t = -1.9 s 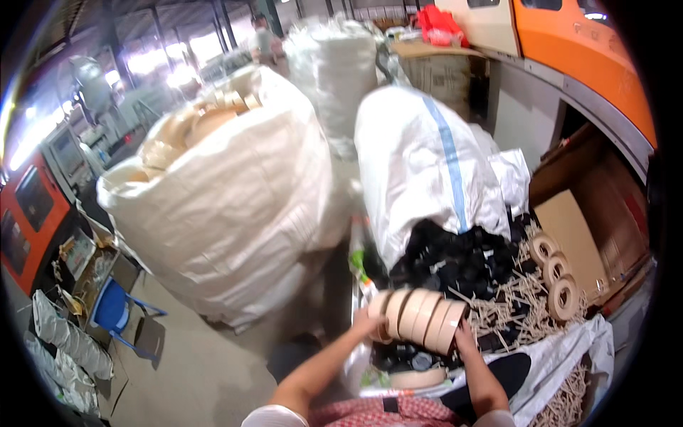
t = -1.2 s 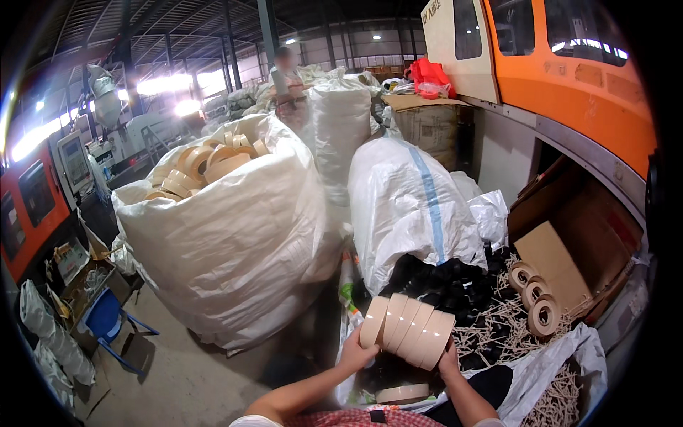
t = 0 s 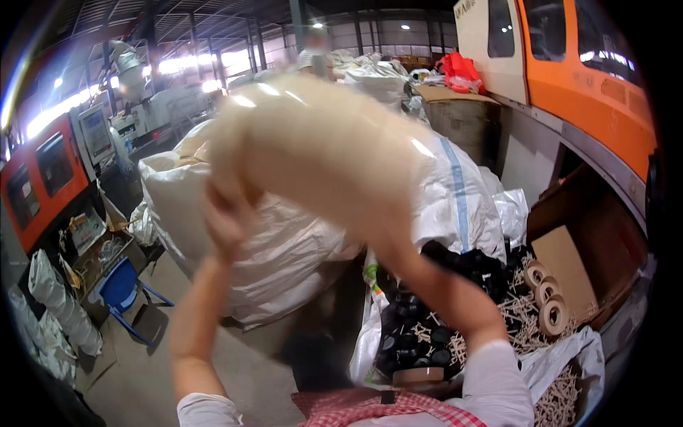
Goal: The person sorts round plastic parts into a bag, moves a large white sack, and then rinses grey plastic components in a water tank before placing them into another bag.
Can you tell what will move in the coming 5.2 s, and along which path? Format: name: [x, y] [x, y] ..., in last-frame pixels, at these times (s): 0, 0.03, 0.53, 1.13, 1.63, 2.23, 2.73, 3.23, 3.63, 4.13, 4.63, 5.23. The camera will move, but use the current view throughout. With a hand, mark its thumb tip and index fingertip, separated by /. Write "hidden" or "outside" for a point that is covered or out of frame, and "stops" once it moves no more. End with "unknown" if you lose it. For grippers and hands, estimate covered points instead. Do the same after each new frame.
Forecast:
stack of beige plastic rings: [318, 153] [284, 124] [230, 144] stops
beige plastic ring: [418, 376] [418, 376] [406, 378] [411, 323] [377, 298] [394, 306] [411, 331] [414, 324] [415, 330] [403, 340] stops
beige plastic ring: [554, 317] [554, 317] [554, 317] [554, 317] [554, 317] [554, 317] [554, 317] [554, 317] [554, 317] [551, 326] [424, 294] [418, 301]
black plastic cap: hidden hidden hidden hidden hidden [426, 335] [420, 332] [422, 329] [418, 331] [405, 338] stops
left hand: [240, 188]/[223, 158] [219, 159]/[203, 135] [340, 282]/[343, 269] [406, 335]/[407, 333] [382, 311]/[380, 301] [404, 315]/[400, 303] [413, 334]/[417, 325] [413, 338]/[416, 322] [408, 332]/[411, 317] [396, 327]/[393, 314] [423, 297]/[420, 290] [426, 308]/[417, 287]
right hand: [357, 178]/[365, 159] [332, 153]/[342, 135] [401, 383]/[401, 365] [397, 347]/[403, 339] [400, 366]/[410, 343] [415, 340]/[421, 338] [411, 341]/[422, 332] [413, 337]/[432, 319] [424, 338]/[422, 347] [540, 327]/[547, 319] [449, 303]/[453, 299] [445, 364]/[447, 339]

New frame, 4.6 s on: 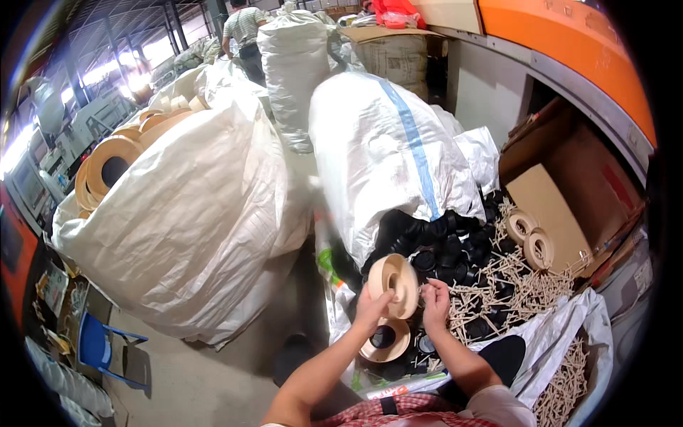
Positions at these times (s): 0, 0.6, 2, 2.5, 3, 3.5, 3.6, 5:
beige plastic ring: [393, 286] [382, 303] [407, 321] [405, 320] [375, 325] [377, 331] stops
beige plastic ring: [521, 226] [521, 226] [521, 226] [521, 226] [521, 226] [521, 226] [520, 224] [392, 277]
beige plastic ring: [539, 250] [539, 250] [539, 250] [539, 250] [539, 250] [539, 245] [539, 247] [479, 301]
left hand: [393, 292]/[386, 281] [400, 307]/[382, 280] [414, 335]/[410, 308] [405, 333]/[395, 305] [361, 329]/[350, 311] [372, 316]/[367, 286] [370, 316]/[364, 288] [406, 302]/[395, 285]
right hand: [426, 289]/[429, 283] [436, 346]/[431, 318] [416, 328]/[417, 318] [416, 327]/[412, 329] [465, 305]/[472, 296] [518, 247]/[521, 238] [517, 240]/[519, 234] [417, 301]/[422, 285]

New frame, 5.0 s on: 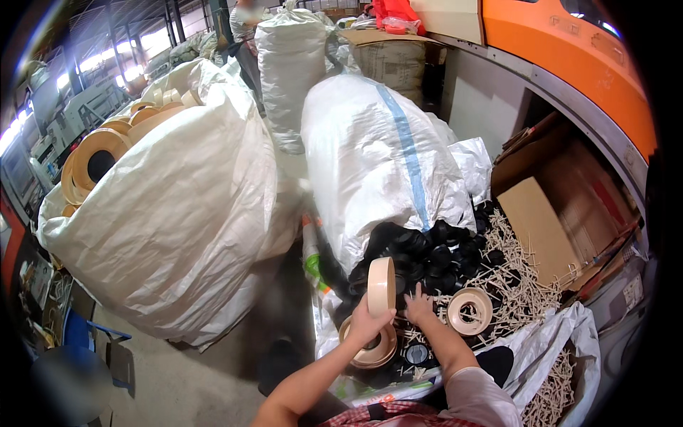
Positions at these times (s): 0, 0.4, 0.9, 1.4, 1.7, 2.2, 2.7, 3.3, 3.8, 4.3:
beige plastic ring: [381, 286] [379, 288] [374, 309] [390, 332] [395, 320] [397, 327] [390, 341] [392, 330] [391, 324] [365, 337]
black plastic cap: hidden hidden hidden [400, 331] [408, 323] [409, 331] [398, 347] hidden hidden [365, 336]
left hand: [395, 311]/[383, 293] [391, 312]/[379, 293] [390, 329]/[378, 297] [390, 333]/[392, 315] [398, 344]/[398, 315] [394, 345]/[393, 322] [388, 343]/[392, 334] [392, 347]/[396, 333] [388, 341]/[388, 321] [343, 332]/[333, 317]
right hand: [403, 309]/[409, 293] [414, 320]/[417, 310] [426, 332]/[431, 322] [403, 341]/[404, 331] [401, 324]/[413, 315] [399, 341]/[407, 315] [396, 355]/[395, 338] [393, 342]/[399, 326] [403, 330]/[410, 320] [428, 296]/[432, 275]

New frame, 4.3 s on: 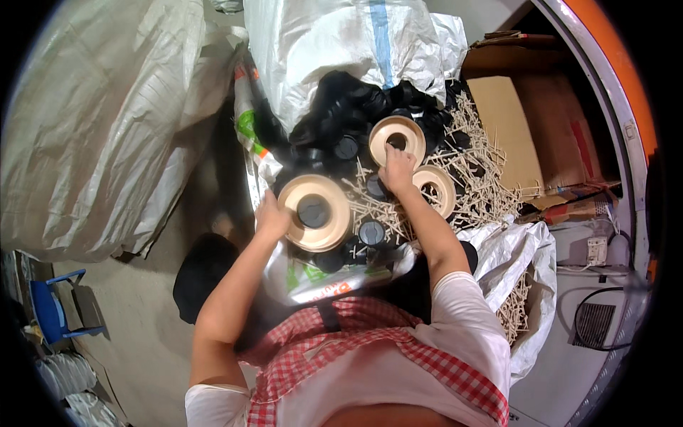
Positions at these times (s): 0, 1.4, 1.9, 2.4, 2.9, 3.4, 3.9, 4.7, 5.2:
beige plastic ring: [313, 212] [303, 232] [303, 232] hidden hidden hidden hidden hidden hidden
beige plastic ring: [431, 192] [431, 192] [431, 192] [365, 146] [304, 118] [339, 154] [334, 165] [345, 169] [333, 169]
beige plastic ring: [397, 142] [329, 190] [312, 195] [314, 216] stops
black plastic cap: hidden hidden [317, 191] [313, 215] [313, 215] [313, 215] [313, 215] hidden hidden
black plastic cap: hidden hidden hidden hidden hidden [359, 150] [357, 166] [350, 167] [344, 168]
left hand: [286, 207]/[273, 189] [344, 209]/[337, 175] [293, 184]/[283, 164] [315, 172]/[309, 155] [322, 157]/[292, 118] [337, 171]/[333, 141] [347, 195]/[345, 157] [357, 201]/[353, 162] [336, 185]/[328, 146]
right hand: [384, 167]/[390, 143] [340, 199]/[352, 158] [381, 193]/[397, 173] [355, 185]/[358, 163] [336, 180]/[341, 169] [359, 172]/[368, 171] [351, 177]/[369, 152] [354, 187]/[362, 153] [375, 169]/[384, 155]

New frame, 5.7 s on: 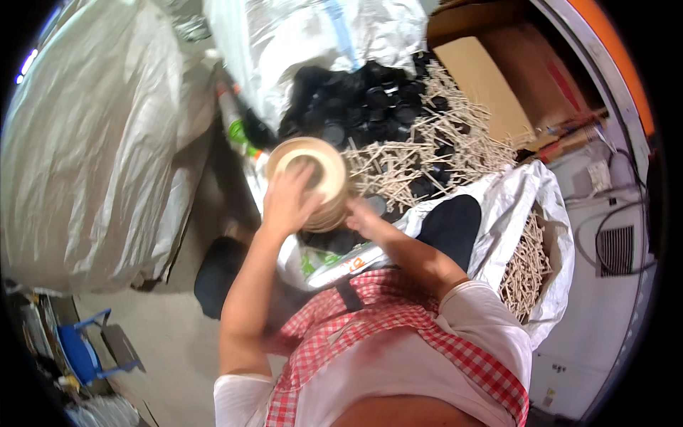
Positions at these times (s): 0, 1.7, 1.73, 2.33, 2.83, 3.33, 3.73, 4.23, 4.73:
large white bulk sack: [96, 149] [96, 149] [96, 149] [96, 149] [96, 149] [79, 148] [84, 160] [77, 152] [98, 153]
left hand: [313, 196]/[301, 165] [212, 283]/[196, 250] [221, 287]/[207, 254] [280, 287]/[276, 272] [272, 319]/[269, 305] unknown
right hand: [343, 196]/[341, 199] [340, 245]/[332, 235] [342, 250]/[334, 238] [351, 275]/[347, 268] [334, 269]/[327, 257] [44, 137]/[36, 138] [76, 150]/[73, 163] [40, 146]/[48, 134] [123, 28]/[155, 15]

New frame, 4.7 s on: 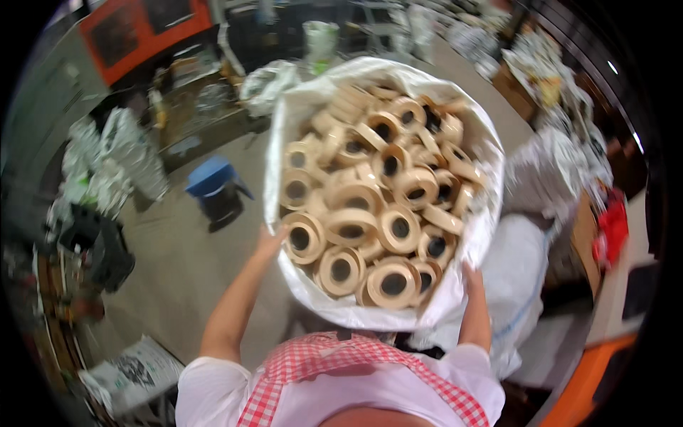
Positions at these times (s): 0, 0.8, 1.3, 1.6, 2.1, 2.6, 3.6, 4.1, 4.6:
large white bulk sack: [382, 194] [394, 184] [393, 187] [393, 187] [393, 187] [393, 187] [393, 187] hidden hidden
left hand: [285, 228]/[277, 222] [298, 226]/[295, 235] [210, 276]/[210, 279] [198, 256]/[201, 263] [146, 246]/[149, 253] [133, 211]/[136, 216] [176, 134]/[176, 137] [192, 125]/[192, 126] [194, 121]/[195, 121]
right hand: [462, 262]/[473, 267] [429, 201]/[436, 193] [241, 243]/[242, 240] [230, 229]/[241, 227] [185, 206]/[196, 209] [160, 185]/[168, 186] [201, 136]/[205, 136] [195, 129]/[197, 131] [199, 143]/[199, 142]

